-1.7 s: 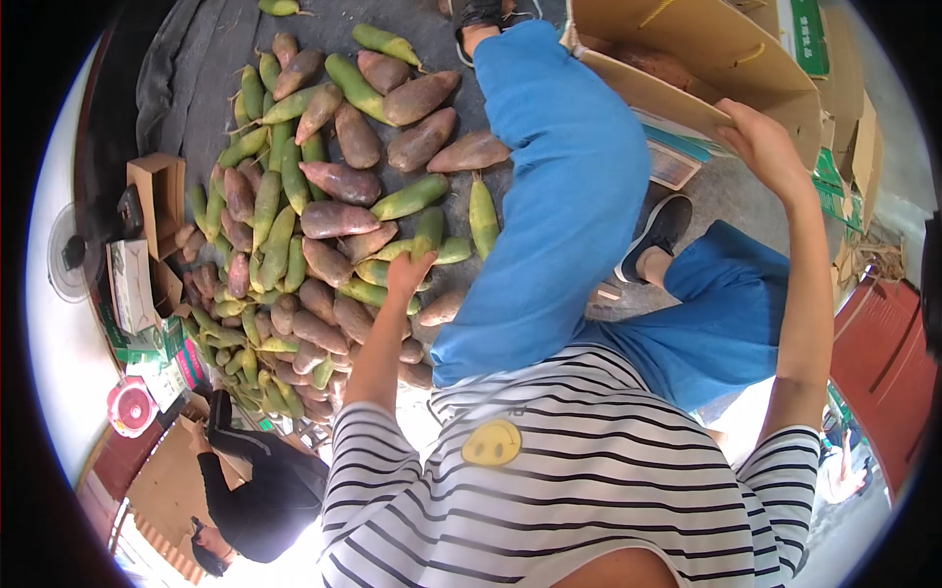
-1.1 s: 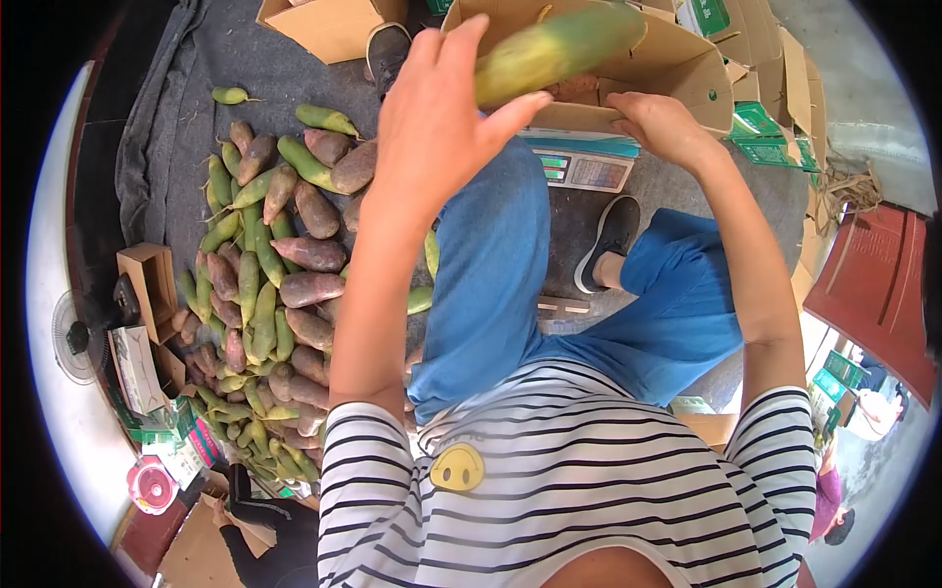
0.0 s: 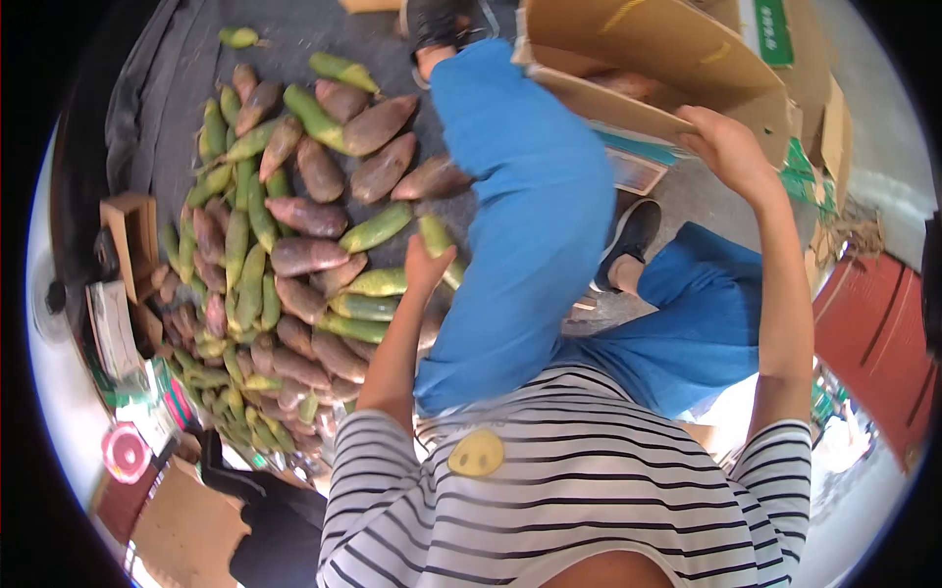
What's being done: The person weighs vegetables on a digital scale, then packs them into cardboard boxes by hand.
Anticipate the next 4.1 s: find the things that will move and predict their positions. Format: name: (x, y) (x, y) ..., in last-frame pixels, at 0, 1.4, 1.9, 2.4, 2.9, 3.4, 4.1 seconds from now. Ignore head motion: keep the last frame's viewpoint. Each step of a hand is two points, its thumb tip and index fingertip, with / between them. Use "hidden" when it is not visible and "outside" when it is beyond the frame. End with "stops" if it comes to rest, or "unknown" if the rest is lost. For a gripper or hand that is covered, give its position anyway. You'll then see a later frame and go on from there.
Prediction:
cardboard box with yellow handles: (655, 73) (657, 86) (651, 78) (678, 81) (701, 86) (662, 77) (638, 58)
long yellow-green radish: (440, 247) (598, 58) stops
green radish with thin root: (383, 282) (397, 281) (397, 279) (281, 145) (658, 103) (675, 77) (675, 77)
left hand: (454, 250)/(428, 238) (396, 296)/(389, 281) (416, 286)/(415, 262) (338, 163)/(277, 150) (752, 99)/(764, 52) (413, 272)/(402, 258) (292, 242)/(275, 247)
right hand: (688, 138)/(683, 117) (685, 142)/(681, 123) (684, 140)/(678, 121) (694, 147)/(687, 132) (695, 152)/(683, 141) (690, 144)/(682, 125) (681, 141)/(677, 125)

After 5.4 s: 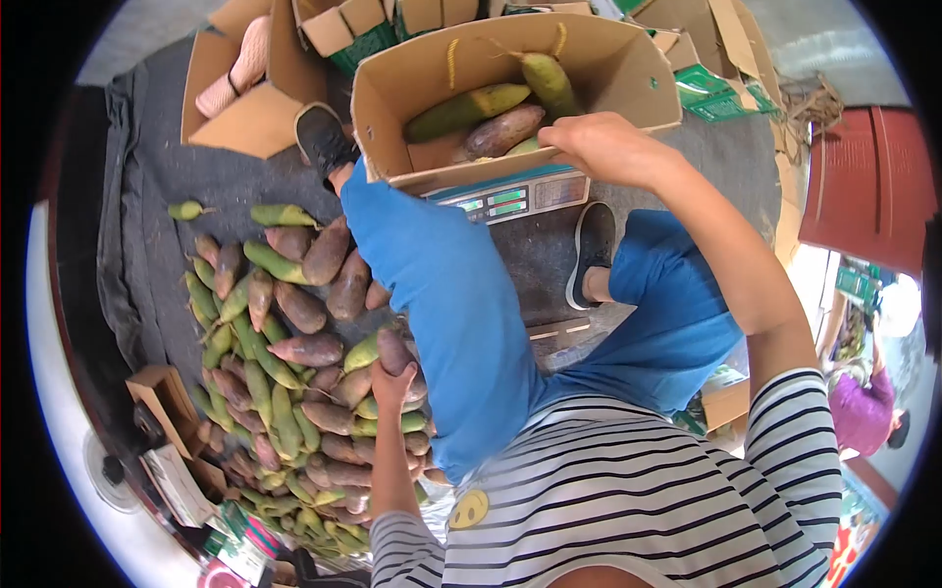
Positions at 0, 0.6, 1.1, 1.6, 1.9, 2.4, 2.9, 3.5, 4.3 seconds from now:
cardboard box with yellow handles: (512, 100) (535, 95) (506, 117) (473, 129) (473, 129) (473, 129) (524, 100) (539, 96) (526, 101)
purple radish: (393, 353) (458, 91) (461, 129) stops
tapered brownish-purple radish: (378, 294) (378, 294) (378, 294) (378, 294) (390, 275) (410, 309) (381, 327) (521, 95) (557, 116)
left hand: (411, 364)/(383, 354) (469, 135)/(418, 64) (377, 329)/(355, 321) (403, 335)/(382, 314) (400, 295)/(369, 270) (419, 315)/(404, 284) (390, 324)/(379, 319) (541, 116)/(496, 37) (401, 328)/(389, 315)
right hand: (563, 157)/(555, 145) (565, 157)/(559, 148) (560, 161)/(548, 142) outside/(481, 547) outside (525, 168)/(508, 121) (556, 172)/(553, 160) (554, 172)/(553, 162) (594, 75)/(597, 54)

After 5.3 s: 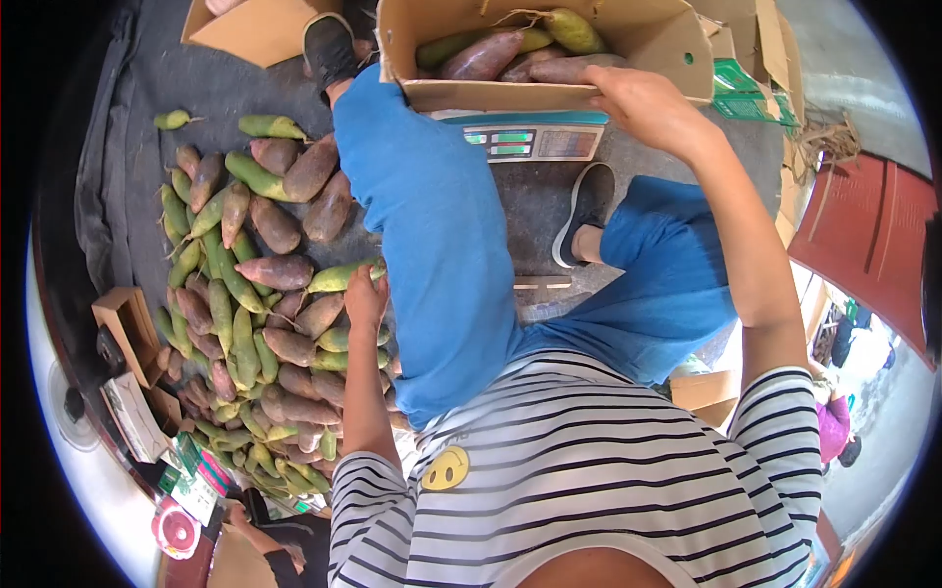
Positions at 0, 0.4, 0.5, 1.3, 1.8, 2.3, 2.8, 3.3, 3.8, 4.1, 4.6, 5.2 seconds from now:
cardboard box with yellow handles: (545, 51) (537, 57) (533, 56) (563, 39) (584, 39) (571, 53) (547, 56) (541, 38) (604, 76) (736, 198) (706, 347) (702, 357)
green radish with pale tip: (344, 276) (343, 276) (344, 275) (159, 224) (585, 70) (585, 70) (585, 70) (585, 70) (585, 70) (585, 70) (585, 70) hidden
left hand: (384, 276)/(371, 265) (347, 294)/(331, 281) (354, 285)/(345, 264) (192, 264)/(99, 242) outside (580, 69)/(548, 32) (567, 113)/(560, 87) (564, 106)/(562, 92) (643, 138)/(644, 129) (742, 223)/(738, 219) (780, 263)/(787, 249) (599, 161)/(597, 134)
right hand: (600, 98)/(594, 79) (594, 99)/(586, 81) (593, 99)/(586, 82) (608, 101)/(600, 93) (603, 111)/(595, 99) (612, 79)/(621, 68) (615, 70)/(624, 63) outside (684, 50)/(689, 39) (768, 241)/(768, 240) (703, 386)/(693, 394) (764, 198)/(766, 195)

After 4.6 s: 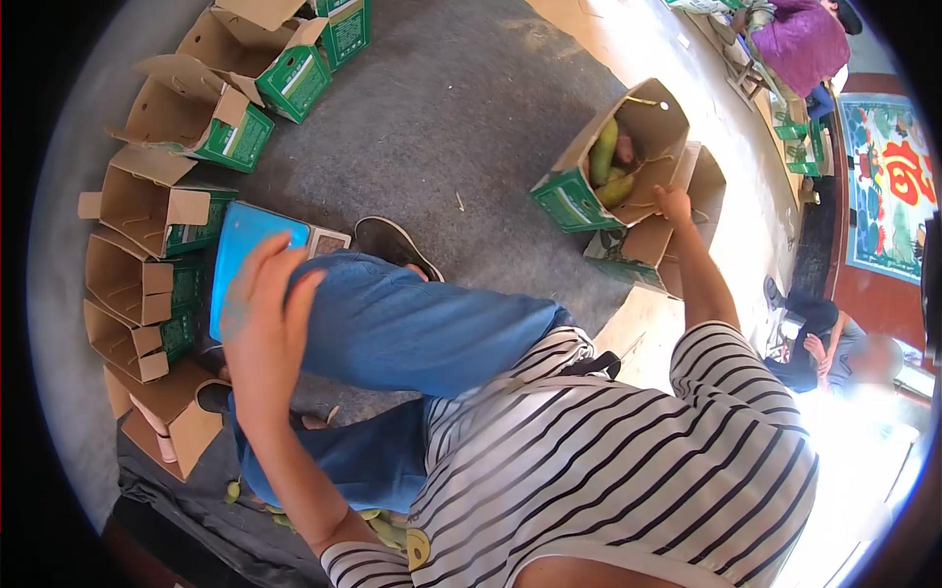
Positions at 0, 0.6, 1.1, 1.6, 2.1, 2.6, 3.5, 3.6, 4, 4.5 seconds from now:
cardboard box with yellow handles: (615, 159) (611, 181) stops
cardboard box with open flaps: (258, 56) (258, 56) (262, 54) (395, 132) (364, 152) (186, 337) (206, 340) (208, 338) (208, 336) (202, 331)
brownish-purple radish: hidden hidden hidden hidden hidden (402, 515) (402, 515) (402, 515) (407, 510) (291, 500)
left hand: (308, 276)/(297, 255) (279, 343)/(262, 333) (267, 351)/(250, 342) (260, 360)/(243, 351) (259, 370)/(244, 370) (284, 379)/(284, 373) (384, 493)/(376, 506) (402, 501)/(407, 521) (403, 497)/(424, 514) (305, 510)/(302, 509)
right hand: (652, 190)/(658, 203) (388, 88)/(388, 80) (282, 92)/(286, 81) (463, 173)/(477, 160) (388, 170)/(385, 152) (216, 347)/(207, 338) (233, 346)/(225, 340) (233, 344)/(224, 338) (232, 344)/(223, 338) (235, 336)/(225, 330)

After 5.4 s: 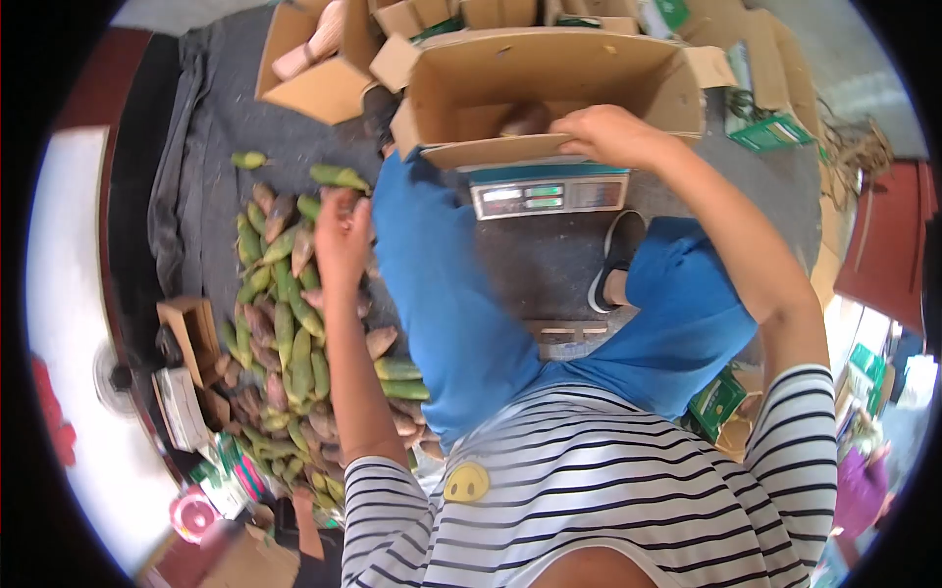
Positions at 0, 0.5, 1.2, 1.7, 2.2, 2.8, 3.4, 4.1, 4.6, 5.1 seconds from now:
cardboard box with open flaps: (548, 96) (516, 105) (522, 106) (528, 104) (554, 103) (561, 105) (519, 110) (520, 101) (532, 93) (530, 97)
pinkish-brown radish: (378, 343) (378, 343) (380, 344) (415, 328) (319, 191) (497, 113) stops
dark green radish with yellow tip: (397, 369) (397, 369) (397, 369) (397, 369) (397, 369) (397, 369) (397, 369) (397, 354) (386, 224) (566, 100)
left hand: (368, 207)/(352, 195) (404, 329)/(387, 321) (379, 344)/(373, 325) (413, 320)/(389, 322) (373, 183)/(306, 168) (384, 231)/(366, 211) (424, 380)/(412, 379) (396, 332)/(407, 338) (371, 271)/(351, 243) (410, 154)/(371, 127)
right hand: (566, 151)/(563, 138) (557, 145)/(551, 133) (557, 145)/(552, 133) (563, 145)/(556, 130) (566, 152)/(565, 138) (564, 155)/(559, 141) (548, 146)/(546, 132) (548, 148)/(546, 133) (556, 147)/(554, 133) (559, 151)/(556, 131)

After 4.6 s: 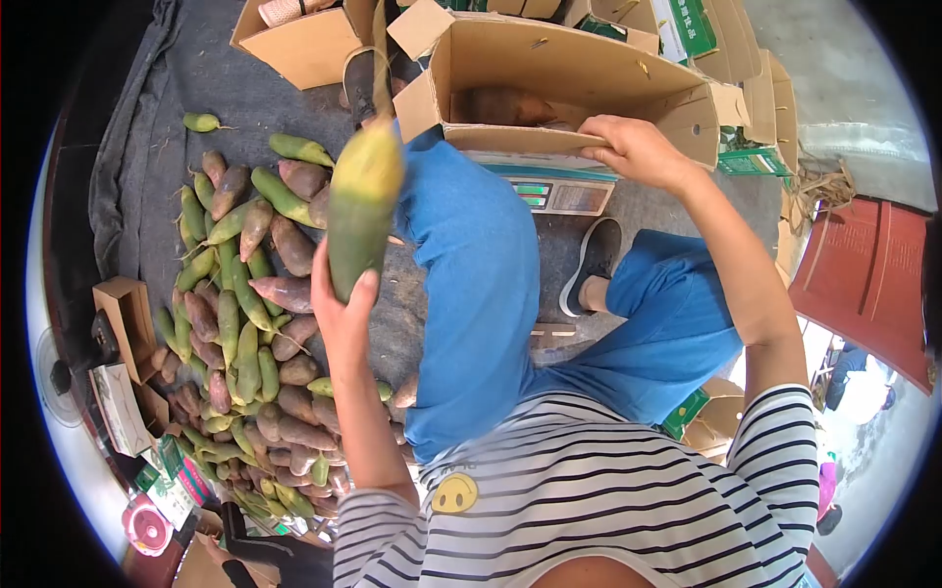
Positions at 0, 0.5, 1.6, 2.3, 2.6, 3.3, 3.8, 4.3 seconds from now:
cardboard box with open flaps: (574, 91) (569, 95) (552, 94) (590, 96) (595, 95) (560, 86) (558, 87) (581, 94)
dark green radish with yellow tip: (362, 209) (571, 100) stops
dusky purple radish: hidden hidden (347, 402) (368, 85) (525, 94) (512, 117) stops
brownish-purple radish with root tail: (354, 237) (354, 237) (354, 237) hidden hidden (355, 233) (387, 235) (362, 262)
left hand: (372, 270)/(341, 232) (454, 132)/(405, 89) (353, 388)/(352, 415) (487, 152)/(409, 74) (531, 104)/(541, 38) (353, 255)/(326, 234) (403, 256)/(366, 254) (375, 280)/(377, 274)

